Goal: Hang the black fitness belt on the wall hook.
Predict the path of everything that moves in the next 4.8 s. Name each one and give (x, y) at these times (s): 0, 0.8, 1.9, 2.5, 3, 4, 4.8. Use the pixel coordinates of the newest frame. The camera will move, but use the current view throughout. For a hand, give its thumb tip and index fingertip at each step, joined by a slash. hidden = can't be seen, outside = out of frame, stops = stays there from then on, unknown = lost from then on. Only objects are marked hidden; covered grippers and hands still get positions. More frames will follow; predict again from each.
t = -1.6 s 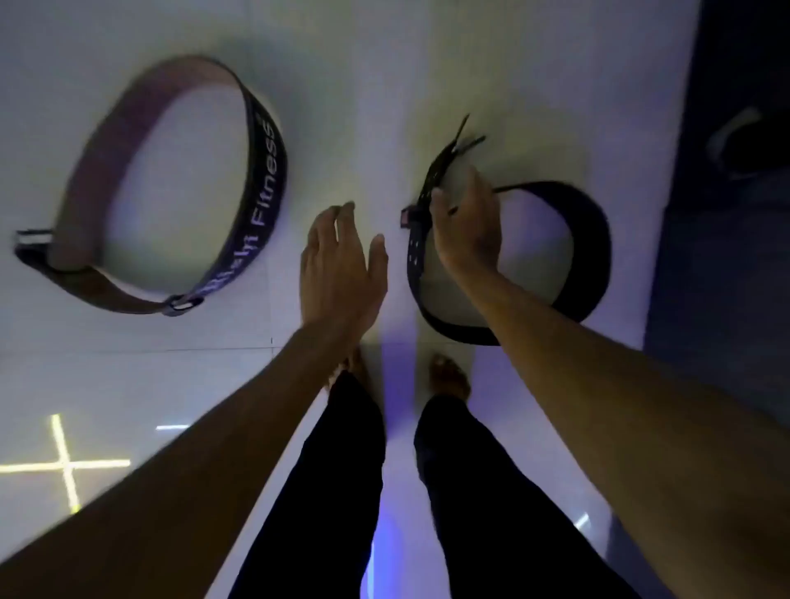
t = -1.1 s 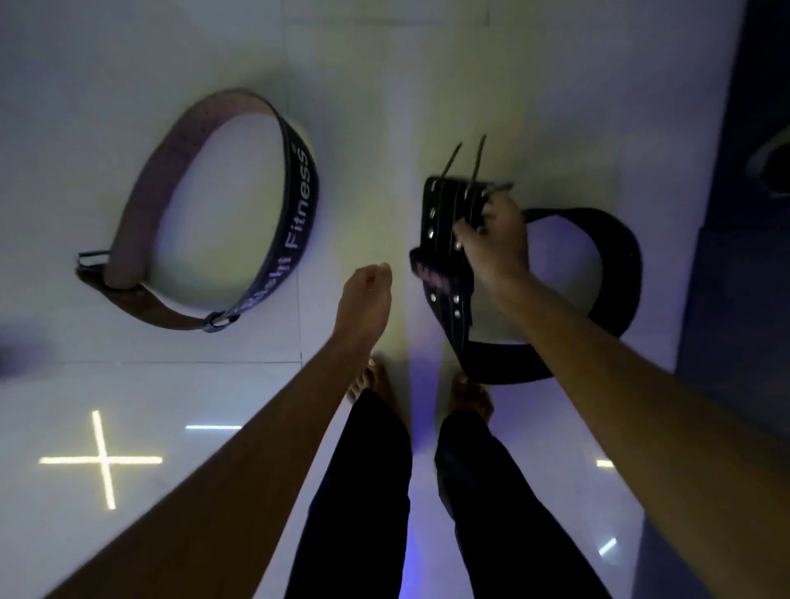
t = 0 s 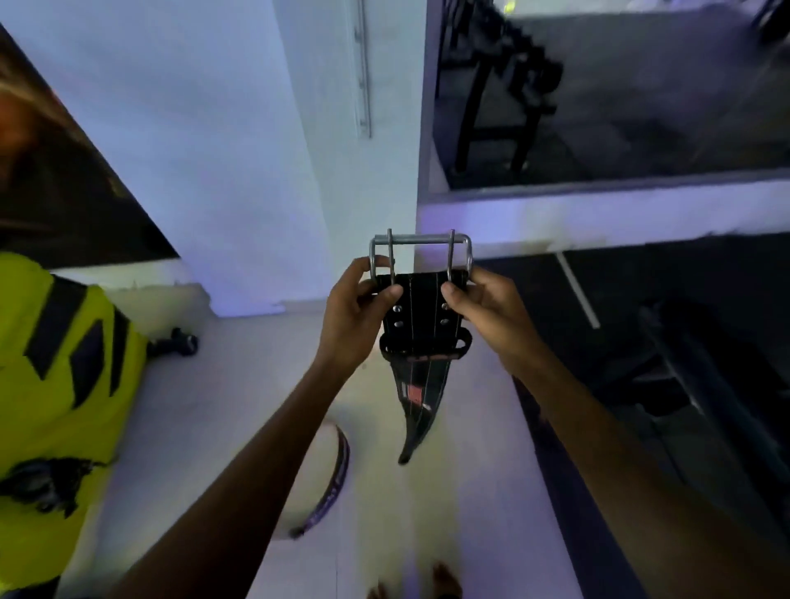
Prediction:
black USI fitness belt: (421, 364) (405, 48) outside outside outside outside outside
right hand: (444, 290)/(438, 285) outside outside outside unknown

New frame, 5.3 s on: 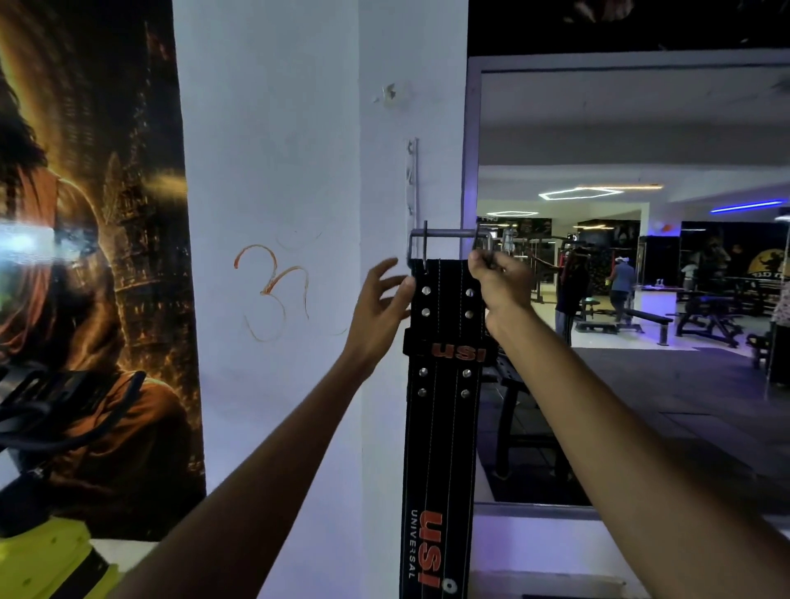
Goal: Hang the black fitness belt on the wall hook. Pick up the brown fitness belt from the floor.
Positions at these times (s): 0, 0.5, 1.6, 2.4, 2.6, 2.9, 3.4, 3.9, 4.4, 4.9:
black USI fitness belt: (442, 426) (435, 428) (441, 418) (414, 362) (412, 360) (416, 363) (416, 365) (419, 381) stops
left hand: (410, 279)/(399, 262) (410, 267)/(407, 250) (443, 281)/(445, 274) (402, 251)/(397, 241) (398, 248)/(394, 239) (398, 249)/(390, 236) (397, 252)/(391, 248) (392, 280)/(395, 281) (366, 441)/(361, 432) outside
right hand: (471, 255)/(470, 254) (462, 264)/(479, 266) (475, 283)/(471, 277) (423, 251)/(426, 240) (419, 248)/(422, 237) (421, 250)/(427, 243) (424, 252)/(434, 240) (428, 284)/(434, 274) (400, 443)/(402, 428) outside

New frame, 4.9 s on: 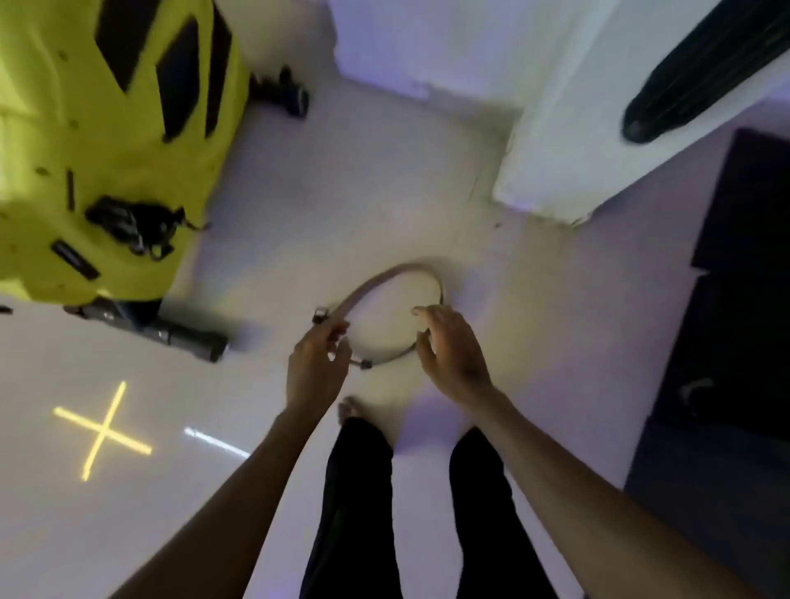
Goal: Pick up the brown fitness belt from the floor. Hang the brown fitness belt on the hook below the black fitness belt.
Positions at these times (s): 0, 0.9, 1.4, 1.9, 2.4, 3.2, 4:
brown-lined Rishi Fitness belt: (389, 315) (389, 344) (345, 326) (570, 525) hidden hidden hidden
left hand: (345, 346)/(351, 330) (308, 339)/(305, 344) (341, 298)/(331, 266) unknown
right hand: (422, 338)/(415, 314) (324, 351)/(326, 347) (345, 307)/(351, 297) unknown

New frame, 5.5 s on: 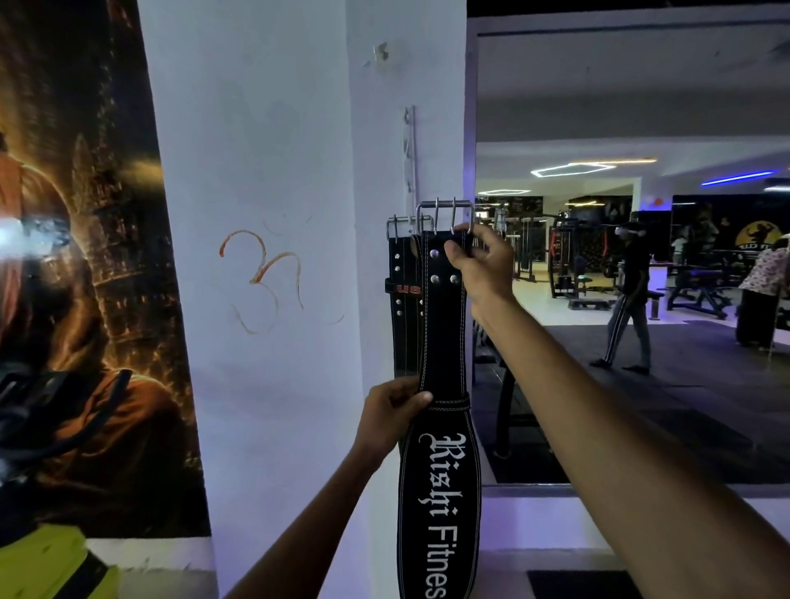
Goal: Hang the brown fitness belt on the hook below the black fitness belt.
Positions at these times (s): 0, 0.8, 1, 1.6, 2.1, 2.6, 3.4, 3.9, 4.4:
brown-lined Rishi Fitness belt: (441, 438) (440, 446) (447, 451) (470, 426) (442, 368) (410, 303) (413, 274) (415, 277) (413, 281)
left hand: (425, 398)/(427, 381) (428, 263)/(428, 249) (439, 270)/(436, 248) (449, 254)/(456, 232) (427, 228)/(408, 196) (400, 178)/(399, 166) (403, 153)/(396, 148) (403, 159)/(394, 149) (402, 181)/(395, 178)
right hand: (449, 250)/(456, 232) (451, 272)/(466, 254) (450, 270)/(456, 240) (472, 230)/(467, 219) (441, 213)/(440, 207) (418, 176)/(416, 168) (411, 152)/(414, 148) (411, 156)/(418, 149) (418, 184)/(431, 174)

